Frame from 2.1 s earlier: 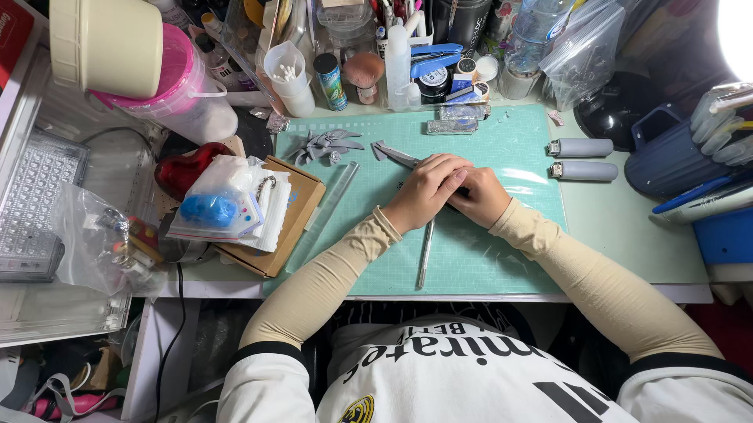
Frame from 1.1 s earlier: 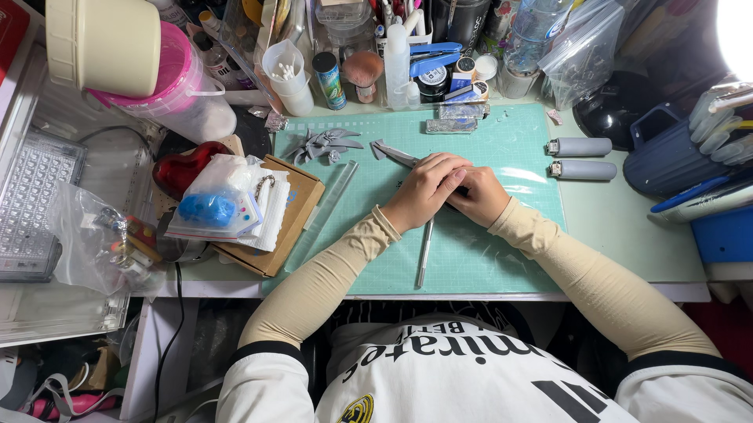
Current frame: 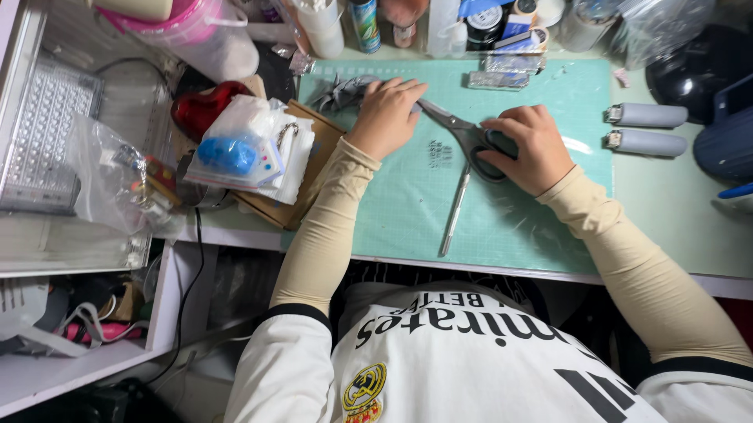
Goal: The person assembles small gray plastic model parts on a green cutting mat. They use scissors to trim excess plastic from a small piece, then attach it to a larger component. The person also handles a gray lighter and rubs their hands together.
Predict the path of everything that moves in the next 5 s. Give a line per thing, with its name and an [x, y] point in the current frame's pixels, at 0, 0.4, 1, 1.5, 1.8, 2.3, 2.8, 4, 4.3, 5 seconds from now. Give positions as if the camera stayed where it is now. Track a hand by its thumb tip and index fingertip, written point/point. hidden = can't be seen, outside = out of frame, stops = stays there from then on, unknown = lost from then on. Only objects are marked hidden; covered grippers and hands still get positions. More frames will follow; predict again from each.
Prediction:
scissors with gray and black handles: [466, 133] [492, 127] [504, 131] [506, 118] stops
small round gray model part: [411, 108] [412, 108] [364, 108] [364, 108] [364, 108] [364, 108] [364, 108] [364, 108] [364, 108] [485, 136]
small gray model piece: hidden hidden hidden [390, 54] [500, 147] [509, 149] [501, 144] [375, 93] [349, 82] hidden
left hand: [416, 111]/[425, 83] [412, 100]/[421, 80] [358, 88]/[352, 75] [392, 60]/[391, 56] [494, 153]/[501, 149] [497, 156]/[506, 151] [495, 150]/[499, 142] [381, 67]/[381, 54] [361, 85]/[350, 75] [476, 143]/[474, 134]
right hand: [484, 158]/[483, 125] [508, 141]/[508, 111] [531, 139]/[536, 125] [531, 117]/[530, 109] [511, 140]/[510, 117] [520, 132]/[528, 124] [508, 143]/[509, 131] [617, 102]/[616, 101] [584, 114]/[582, 111] [506, 141]/[509, 127]

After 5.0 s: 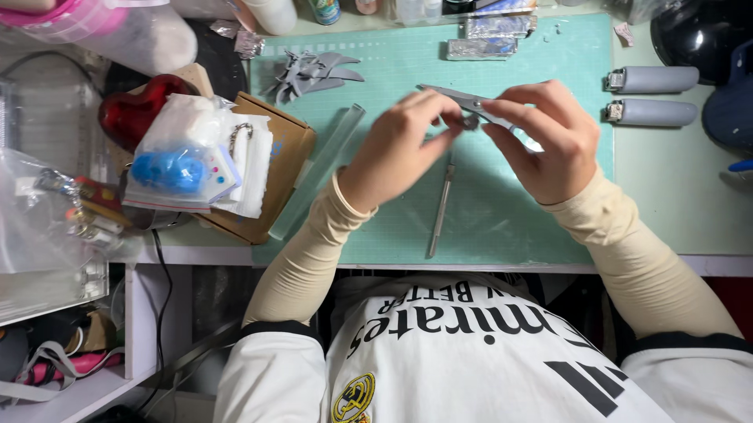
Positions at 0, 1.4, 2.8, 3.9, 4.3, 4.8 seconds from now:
small round gray model part: [468, 121] [486, 125] [501, 131] [491, 144] [492, 138] [491, 132]
left hand: [458, 130]/[455, 119] [478, 137]/[478, 122] [483, 136]/[486, 126] [488, 153]/[481, 148] [479, 141]/[483, 136] [481, 137]/[495, 109]
right hand: [493, 126]/[495, 110] [496, 123]/[499, 114] [522, 121]/[522, 111] [496, 144]/[501, 130] [626, 69]/[629, 59] [511, 131]/[509, 122]

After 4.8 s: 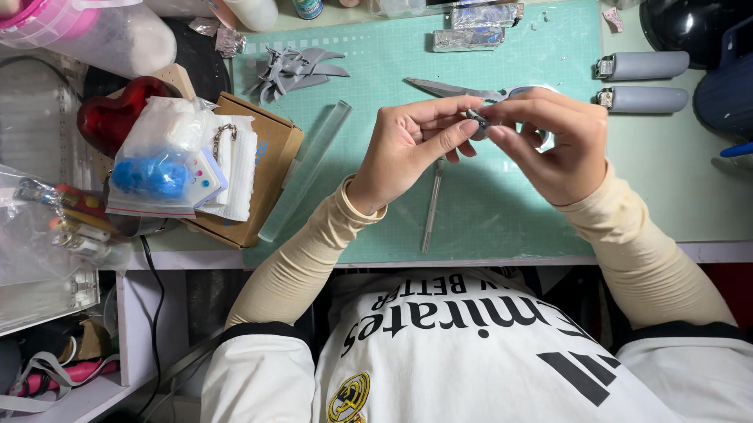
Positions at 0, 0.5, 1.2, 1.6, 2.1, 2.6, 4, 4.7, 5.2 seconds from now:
small round gray model part: [478, 125] [475, 121] [474, 116] [474, 117] [472, 116] [472, 108] [477, 123] stops
left hand: [468, 130]/[481, 101] [470, 134]/[481, 100] [466, 129]/[475, 92] [466, 130]/[476, 94] [464, 125]/[476, 93] [471, 126]/[467, 72] [468, 131]/[464, 71] [469, 129]/[447, 51] [465, 128]/[445, 50]
right hand: [498, 123]/[495, 113] [493, 121]/[488, 113] [490, 119]/[495, 111] [495, 116]/[492, 109] [512, 104]/[514, 100] [630, 38]/[639, 31] [487, 126]/[493, 130] [485, 126]/[487, 116] [488, 125]/[486, 115]

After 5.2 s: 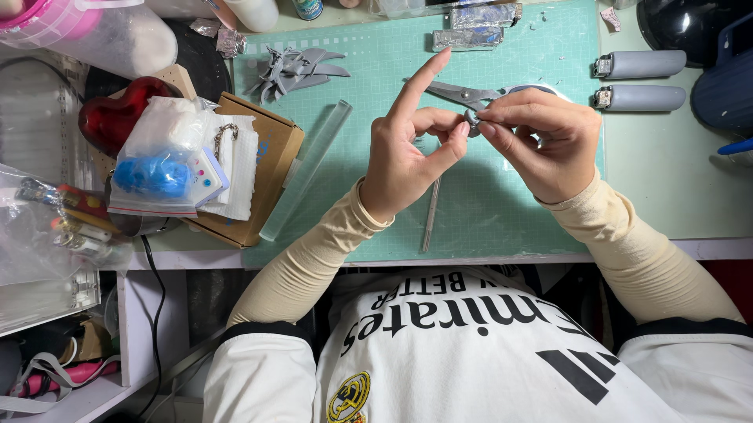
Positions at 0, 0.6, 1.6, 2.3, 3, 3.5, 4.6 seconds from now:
small round gray model part: [472, 122] [474, 120] [473, 112] [476, 113] [470, 106] [422, 75] [477, 115]
left hand: [463, 128]/[443, 51] [470, 135]/[436, 52] [468, 126]/[430, 55] [474, 129]/[456, 66] [462, 119]/[431, 47] [434, 101]/[419, 50] [473, 135]/[469, 71]
right hand: [486, 125]/[484, 115] [491, 125]/[491, 123] [487, 120]/[494, 110] [487, 117]/[495, 109] [528, 93]/[528, 97] [691, 21]/[694, 17] [490, 109]/[481, 115]

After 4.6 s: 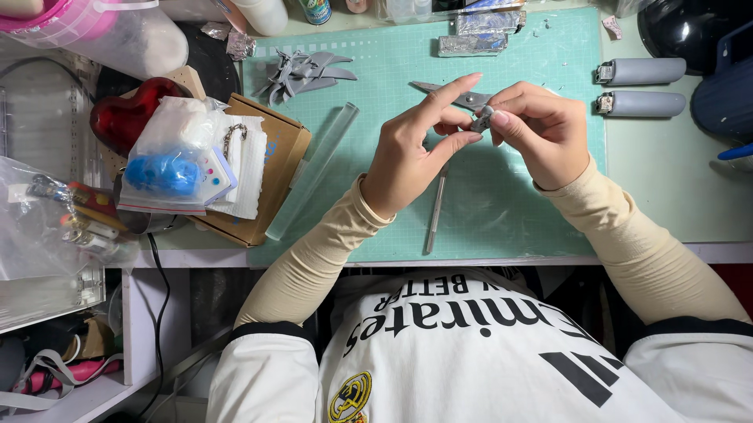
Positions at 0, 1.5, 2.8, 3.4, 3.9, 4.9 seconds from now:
left hand: [478, 139]/[475, 77] [467, 134]/[481, 115] [479, 135]/[491, 111] [478, 129]/[487, 110] [476, 135]/[487, 120] [479, 137]/[487, 119]
right hand: [495, 114]/[486, 120] [499, 117]/[493, 121] [506, 121]/[501, 125] [512, 121]/[519, 113] [506, 124]/[512, 119] [502, 125]/[507, 117]

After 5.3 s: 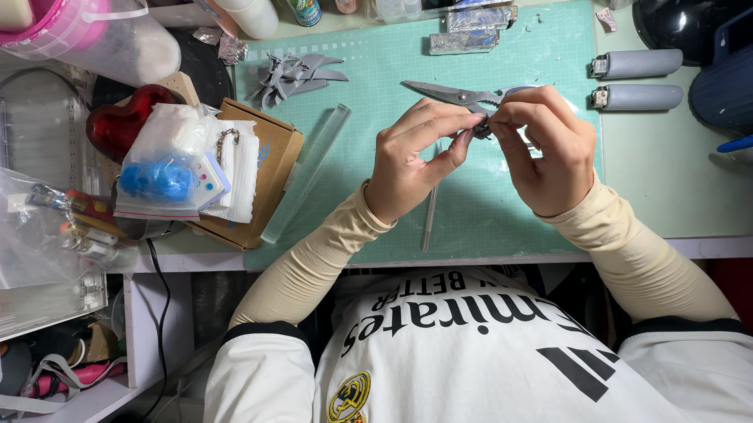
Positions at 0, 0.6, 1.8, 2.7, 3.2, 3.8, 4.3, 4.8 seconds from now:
small round gray model part: [482, 127] [431, 75] [456, 94] [478, 120] [457, 96] [273, 65] hidden hidden
large spiky gray model component: [293, 78] [293, 78] [293, 78] [293, 78] [293, 78] [293, 78] [298, 76] [304, 37]
left hand: [469, 135]/[478, 119] [421, 93]/[421, 66] [444, 121]/[442, 93] [459, 129]/[469, 113] [439, 107]/[447, 87] [288, 62]/[275, 58] [312, 84]/[288, 50] [341, 44]/outside
right hand: [497, 121]/[501, 115] [622, 27]/[617, 24] [563, 50]/[568, 38] [487, 130]/[485, 111] [560, 57]/[554, 36] [577, 39]/outside [586, 30]/[573, 8] [583, 34]/[574, 6]

